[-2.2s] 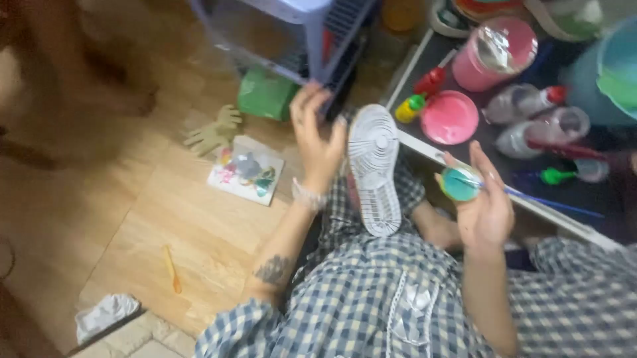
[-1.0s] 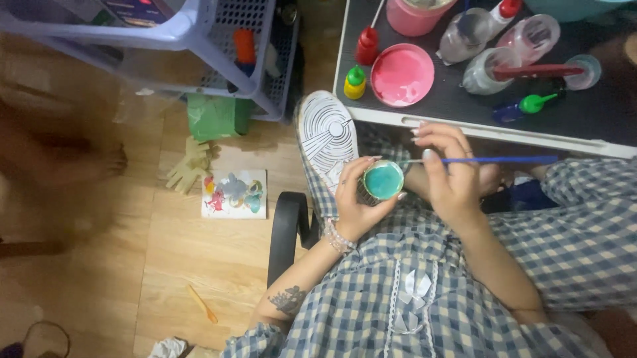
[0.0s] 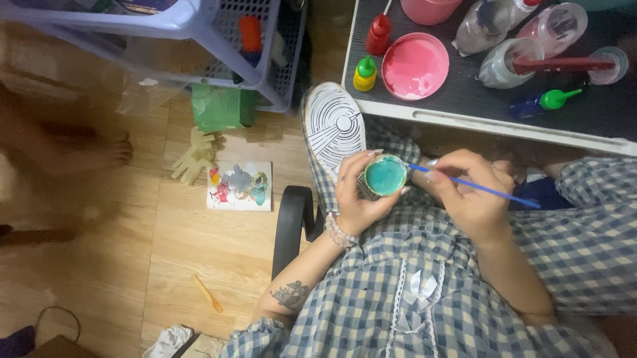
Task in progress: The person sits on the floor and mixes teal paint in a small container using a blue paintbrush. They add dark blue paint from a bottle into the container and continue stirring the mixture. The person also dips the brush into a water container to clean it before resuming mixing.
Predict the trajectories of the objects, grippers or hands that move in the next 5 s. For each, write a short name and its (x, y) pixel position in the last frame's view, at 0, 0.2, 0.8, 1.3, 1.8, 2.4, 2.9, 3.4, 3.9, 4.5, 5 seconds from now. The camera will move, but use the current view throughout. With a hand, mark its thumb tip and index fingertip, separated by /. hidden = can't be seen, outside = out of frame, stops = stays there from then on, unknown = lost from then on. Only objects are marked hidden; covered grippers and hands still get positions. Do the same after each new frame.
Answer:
blue paintbrush: (463, 182) (453, 195) (456, 198) (453, 196) (443, 212) (449, 200) (444, 211) (436, 220) (446, 208) (479, 176) (485, 186)
right hand: (422, 168)/(433, 165) (421, 180)/(425, 185) (422, 183)/(422, 187) (425, 181)/(429, 190) (408, 201)/(410, 206) (420, 186)/(417, 190) (413, 200)/(415, 204) (400, 209)/(402, 216) (414, 196)/(415, 199) (455, 158)/(459, 154) (467, 164)/(475, 157)

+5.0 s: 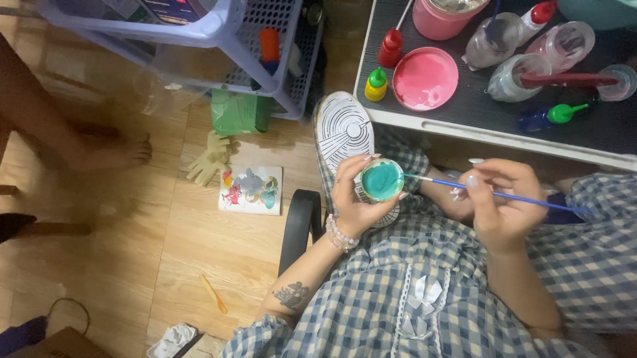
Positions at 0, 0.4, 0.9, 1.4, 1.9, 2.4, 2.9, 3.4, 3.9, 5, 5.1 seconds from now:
small cup of teal paint: (380, 180) (378, 180) (379, 180) (381, 181) (383, 182) (386, 184) (387, 184) (386, 182) (431, 163) (484, 109) (484, 109)
blue paintbrush: (491, 193) (491, 190) (485, 197) (494, 195) (488, 200) (472, 211) (471, 209) (489, 198) (612, 178) outside outside
left hand: (402, 193)/(370, 161) (401, 193)/(366, 160) (401, 192)/(366, 160) (403, 192)/(370, 163) (403, 191)/(372, 164) (405, 192)/(376, 165) (404, 189)/(376, 164) (405, 190)/(375, 163) (443, 185)/(422, 139) (501, 150)/(479, 118) (526, 161)/(509, 125)
right hand: (473, 172)/(481, 165) (470, 171)/(481, 160) (461, 180)/(473, 167) (475, 173)/(487, 168) (465, 176)/(480, 171) (445, 188)/(457, 183) (448, 185)/(457, 182) (460, 176)/(474, 168) outside outside outside

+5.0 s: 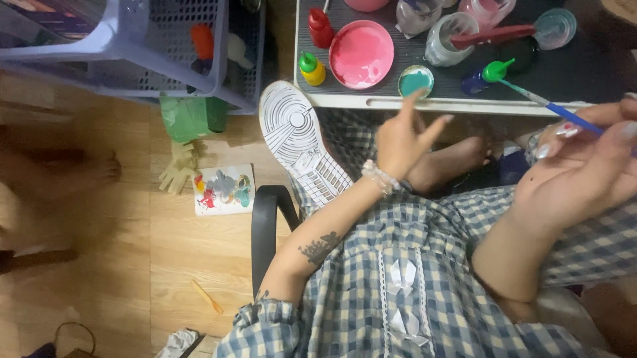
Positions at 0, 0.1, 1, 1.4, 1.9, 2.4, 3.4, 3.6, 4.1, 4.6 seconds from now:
blue paintbrush: (571, 116) (570, 114) (561, 102) (473, 89) (465, 83) (508, 79) (510, 75) (509, 74) (509, 74) (506, 69)
dark blue paint bottle: (475, 82) (475, 82) (432, 120) (388, 93) (398, 101) (403, 70) (410, 56) stops
green nozzle cap: (496, 71) (496, 71) (450, 114) (411, 90) (419, 95) (457, 71) (466, 64) stops
left hand: (448, 120)/(424, 89) (472, 128)/(455, 92) (451, 130)/(440, 100) (405, 108)/(397, 75) (414, 111)/(402, 90) (396, 82)/(405, 52) (400, 54)/(415, 39) (400, 53)/(415, 39) (396, 57)/(412, 38) (409, 67)/(410, 35)
right hand: (619, 128)/(618, 104) (625, 128)/(619, 102) (483, 106)/(522, 91) (427, 88)/(446, 83) (426, 87)/(433, 88) (465, 72)/(477, 69) (467, 73)/(479, 73) (466, 74)/(477, 74) (465, 74)/(476, 72) (463, 71)/(471, 72)

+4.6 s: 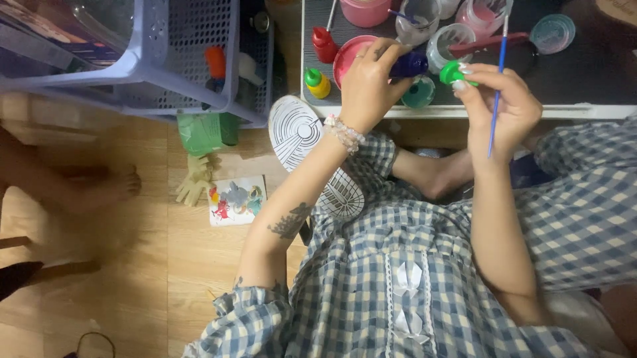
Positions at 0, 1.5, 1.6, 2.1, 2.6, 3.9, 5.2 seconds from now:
small cup of teal paint: (418, 92) (418, 92) (418, 92) (418, 92) (418, 92) (352, 176) (350, 214)
blue paintbrush: (500, 76) (476, 72) (507, 64) (608, 117) (601, 102) (459, 166) (466, 227)
dark blue paint bottle: (406, 65) (403, 85) (407, 88) (472, 96) (467, 91) stops
green nozzle cap: (453, 73) (429, 76) (428, 76) (490, 87) (486, 80) stops
left hand: (409, 77)/(407, 48) (418, 92)/(415, 63) (423, 94)/(418, 68) (486, 105)/(477, 76) (482, 105)/(462, 76) (363, 197)/(339, 142) (360, 234)/(338, 189)
right hand: (458, 79)/(466, 79) (438, 73)/(449, 58) (462, 69)/(473, 47) (588, 95)/(629, 49) (594, 106)/(617, 57) (436, 164)/(424, 160) (431, 233)/(422, 224)

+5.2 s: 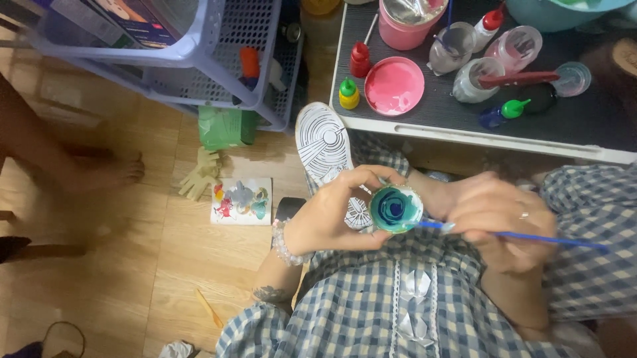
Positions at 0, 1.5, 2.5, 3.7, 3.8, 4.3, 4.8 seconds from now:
small cup of teal paint: (395, 209) (397, 226) (397, 227) (395, 228) stops
blue paintbrush: (501, 234) (500, 242) (516, 240) (515, 234) (505, 237) (514, 235) (504, 244)
left hand: (391, 233)/(379, 186) (390, 252)/(379, 206) (391, 255)/(379, 210) (389, 253)/(374, 212) stops
right hand: (468, 236)/(453, 230) (468, 247)/(448, 235) (485, 240)/(468, 231) (485, 234)/(469, 221) (467, 239)/(451, 230) (483, 236)/(468, 225) (471, 252)/(454, 241)

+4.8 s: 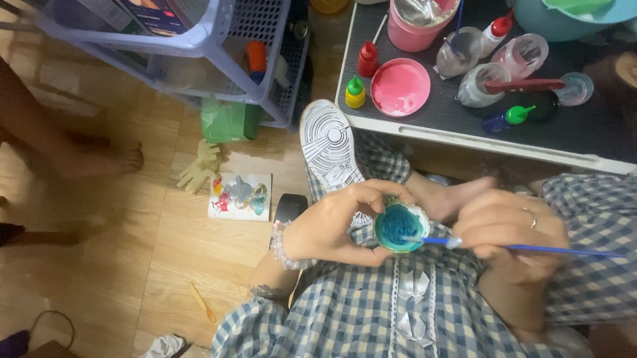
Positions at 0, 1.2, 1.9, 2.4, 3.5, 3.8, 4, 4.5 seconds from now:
blue paintbrush: (512, 247) (520, 237) (524, 241) (497, 248) (526, 239) (529, 235) (527, 245) (509, 243)
right hand: (480, 253)/(461, 242) (492, 235)/(476, 224) (492, 240)/(476, 226) (463, 256)/(445, 240) (498, 241)/(476, 230) (497, 235)/(476, 226) (495, 252)/(472, 242) (479, 251)/(458, 237)

